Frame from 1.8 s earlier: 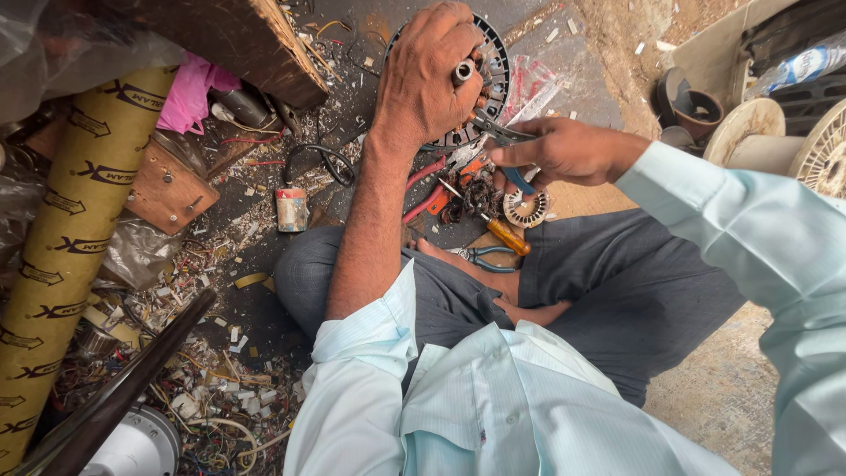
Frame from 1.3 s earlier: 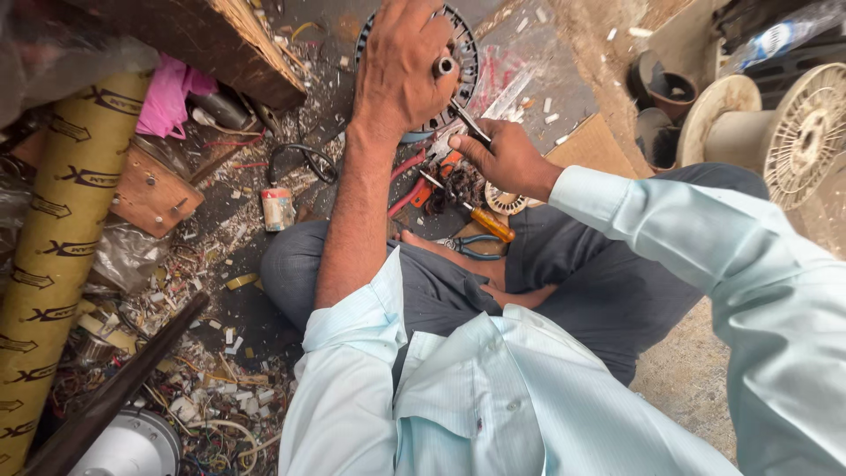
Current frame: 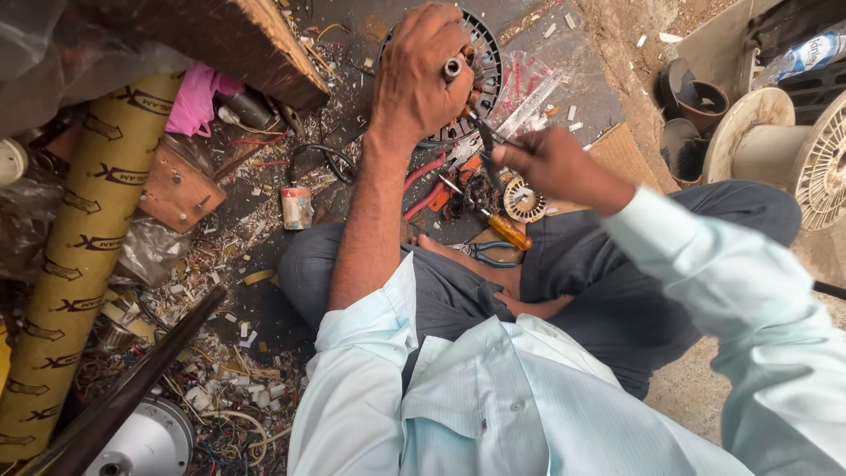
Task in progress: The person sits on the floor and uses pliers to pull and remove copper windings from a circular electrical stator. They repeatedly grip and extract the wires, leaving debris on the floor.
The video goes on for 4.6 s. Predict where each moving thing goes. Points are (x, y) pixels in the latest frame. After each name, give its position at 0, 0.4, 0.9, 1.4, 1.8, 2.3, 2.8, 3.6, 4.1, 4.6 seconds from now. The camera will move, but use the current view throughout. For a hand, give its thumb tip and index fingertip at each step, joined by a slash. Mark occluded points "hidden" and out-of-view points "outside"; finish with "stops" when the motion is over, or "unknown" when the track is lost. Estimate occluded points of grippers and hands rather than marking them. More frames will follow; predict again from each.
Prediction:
pliers with one blue grip and one bare handle: (493, 143) (497, 144) (491, 131) (489, 129) (479, 139) (497, 155) (508, 133) (501, 122) (640, 93) (517, 144)
left hand: (457, 58)/(457, 45) (463, 57)/(463, 41) (465, 56)/(463, 42) (462, 57)/(459, 45) (464, 58)/(459, 43) (459, 58)/(457, 45) (458, 53)/(460, 43) (465, 56)/(461, 51) (469, 51)/(462, 49) (472, 51)/(466, 47)
right hand: (495, 150)/(504, 166) (493, 125)/(515, 142) (464, 154)/(483, 155) (483, 146)/(501, 158) (472, 142)/(481, 128) (502, 171)/(501, 162) (516, 146)/(515, 157) (514, 130)/(527, 147) (639, 180)/(620, 120) (545, 153)/(503, 158)

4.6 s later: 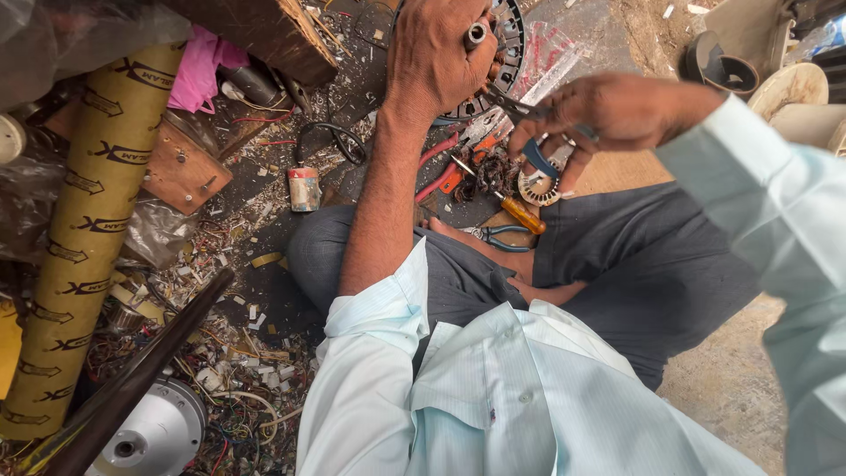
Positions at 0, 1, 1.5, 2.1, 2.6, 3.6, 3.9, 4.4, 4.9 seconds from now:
pliers with one blue grip and one bare handle: (531, 124) (529, 142) (525, 125) (515, 116) (508, 116) (498, 116) (501, 137) (537, 126) (513, 129)
left hand: (483, 23)/(476, 19) (467, 36)/(470, 5) (471, 34)/(480, 10) (478, 27)/(473, 23) (477, 32)/(473, 32) (469, 33)/(469, 24) (471, 34)/(470, 22) (470, 28)/(479, 16) (482, 28)/(479, 20)
right hand: (562, 134)/(516, 140) (537, 155)/(515, 164) (535, 114)/(515, 142) (526, 101)/(507, 130) (495, 148)/(509, 152) (473, 140)/(499, 154) (492, 146)/(505, 143) (534, 147)/(543, 143) (523, 146)/(524, 161)

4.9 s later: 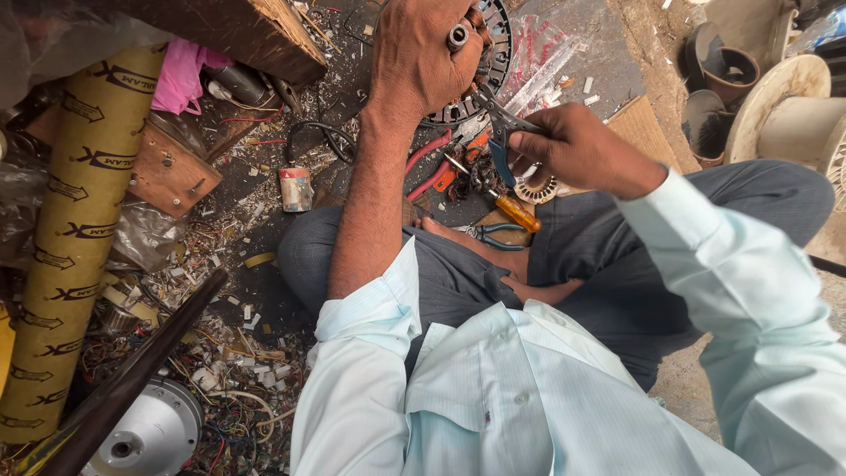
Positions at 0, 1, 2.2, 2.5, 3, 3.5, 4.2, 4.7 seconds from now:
pliers with one blue grip and one bare handle: (504, 126) (528, 97) (506, 114) (498, 117) (496, 117) (487, 120) (468, 114) (505, 204)
left hand: (471, 23)/(468, 15) (472, 25)/(463, 20) (472, 21)/(460, 27) (471, 21)/(461, 21) (467, 24)/(463, 23) (459, 26)/(447, 25) (451, 18)/(447, 5) (457, 35)/(458, 15)
right hand: (513, 143)/(514, 158) (530, 124)/(532, 139) (522, 110)/(496, 129) (500, 106)/(491, 134) (473, 136)/(496, 141) (483, 145)/(500, 140) (463, 119)/(479, 109) (497, 218)/(497, 213)

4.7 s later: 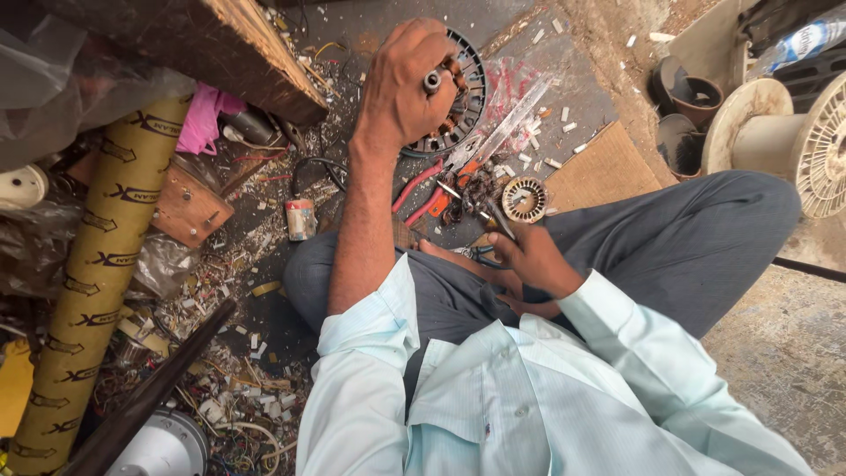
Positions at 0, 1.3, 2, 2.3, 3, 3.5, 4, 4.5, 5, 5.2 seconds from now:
pliers with one blue grip and one bare handle: (498, 221) (537, 174) (499, 138) (497, 137) (487, 138) (477, 147) (472, 140) (510, 190) (497, 155) (489, 156)
left hand: (444, 70)/(444, 53) (487, 78)/(456, 24) (483, 73)/(456, 23) (480, 67)/(450, 31) (453, 54)/(451, 26) (444, 54)/(436, 43) (452, 65)/(445, 44) (451, 58)/(447, 41) (453, 61)/(444, 51) (459, 62)/(444, 54)
right hand: (492, 234)/(492, 230) (554, 221)/(547, 228) (512, 140)/(496, 158) (504, 108)/(487, 140) (470, 156)/(488, 169) (478, 154)/(475, 160) (451, 176)/(468, 176) (494, 206)/(511, 206) (511, 175)/(509, 171) (503, 168)/(515, 166)

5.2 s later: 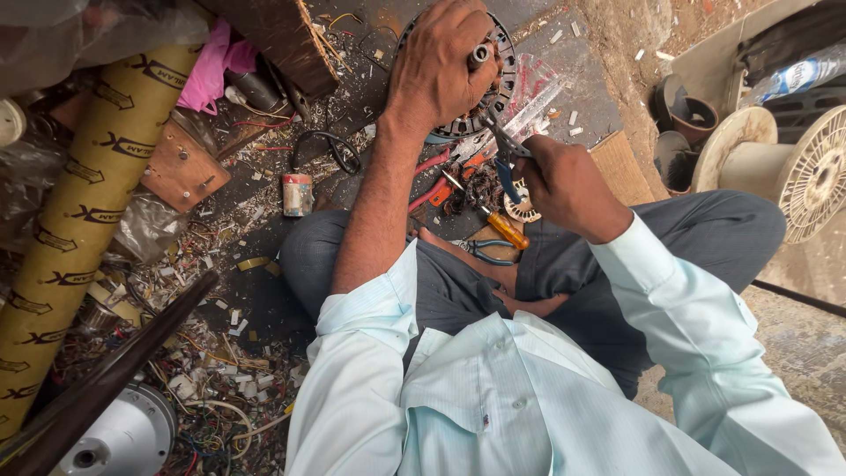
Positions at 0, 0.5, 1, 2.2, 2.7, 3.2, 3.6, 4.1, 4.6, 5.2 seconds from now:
pliers with one blue grip and one bare handle: (506, 149) (491, 138) (509, 114) (504, 130) (506, 118) (494, 138) (567, 186) (526, 142) (512, 131) (502, 134)
left hand: (489, 51)/(475, 40) (485, 50)/(471, 39) (486, 51)/(470, 39) (485, 49)/(471, 35) (484, 46)/(475, 22) (483, 50)/(473, 37) (488, 59)/(480, 39) (487, 56)/(480, 6) (485, 51)/(476, 26) (475, 51)/(470, 23)
right hand: (519, 163)/(531, 163) (499, 155)/(508, 149) (516, 119)/(523, 115) (491, 137)/(522, 136) (503, 126)/(528, 141) (487, 143)/(492, 148) (560, 228)/(557, 208) (535, 161)/(513, 168) (528, 107)/(507, 135) (503, 121)/(494, 147)

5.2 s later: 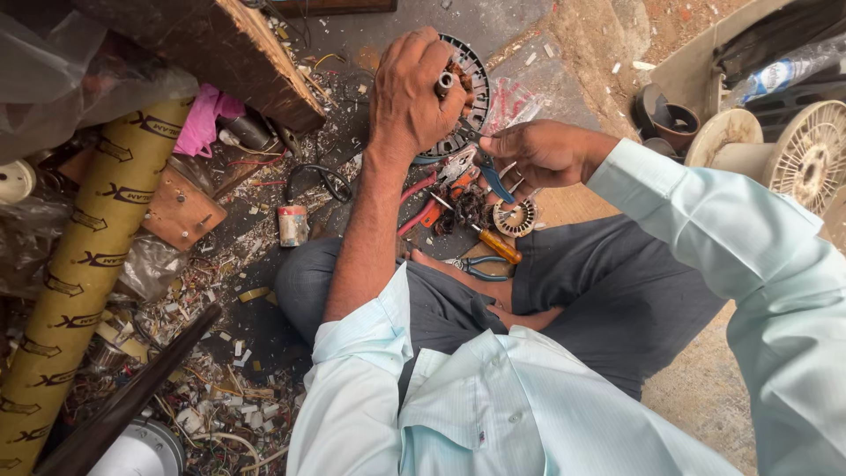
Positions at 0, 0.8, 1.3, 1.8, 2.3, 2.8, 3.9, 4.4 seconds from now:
pliers with one blue grip and one bare handle: (485, 155) (544, 130) (536, 181) (500, 228) (530, 171) (536, 171) (488, 148) (482, 143)
right hand: (484, 143)/(478, 166) (523, 145)/(536, 144) (528, 187)/(532, 181) (521, 249)/(486, 220) (537, 230)/(526, 212) (552, 220)/(526, 207) (473, 167)/(482, 166) (467, 164)/(495, 158)

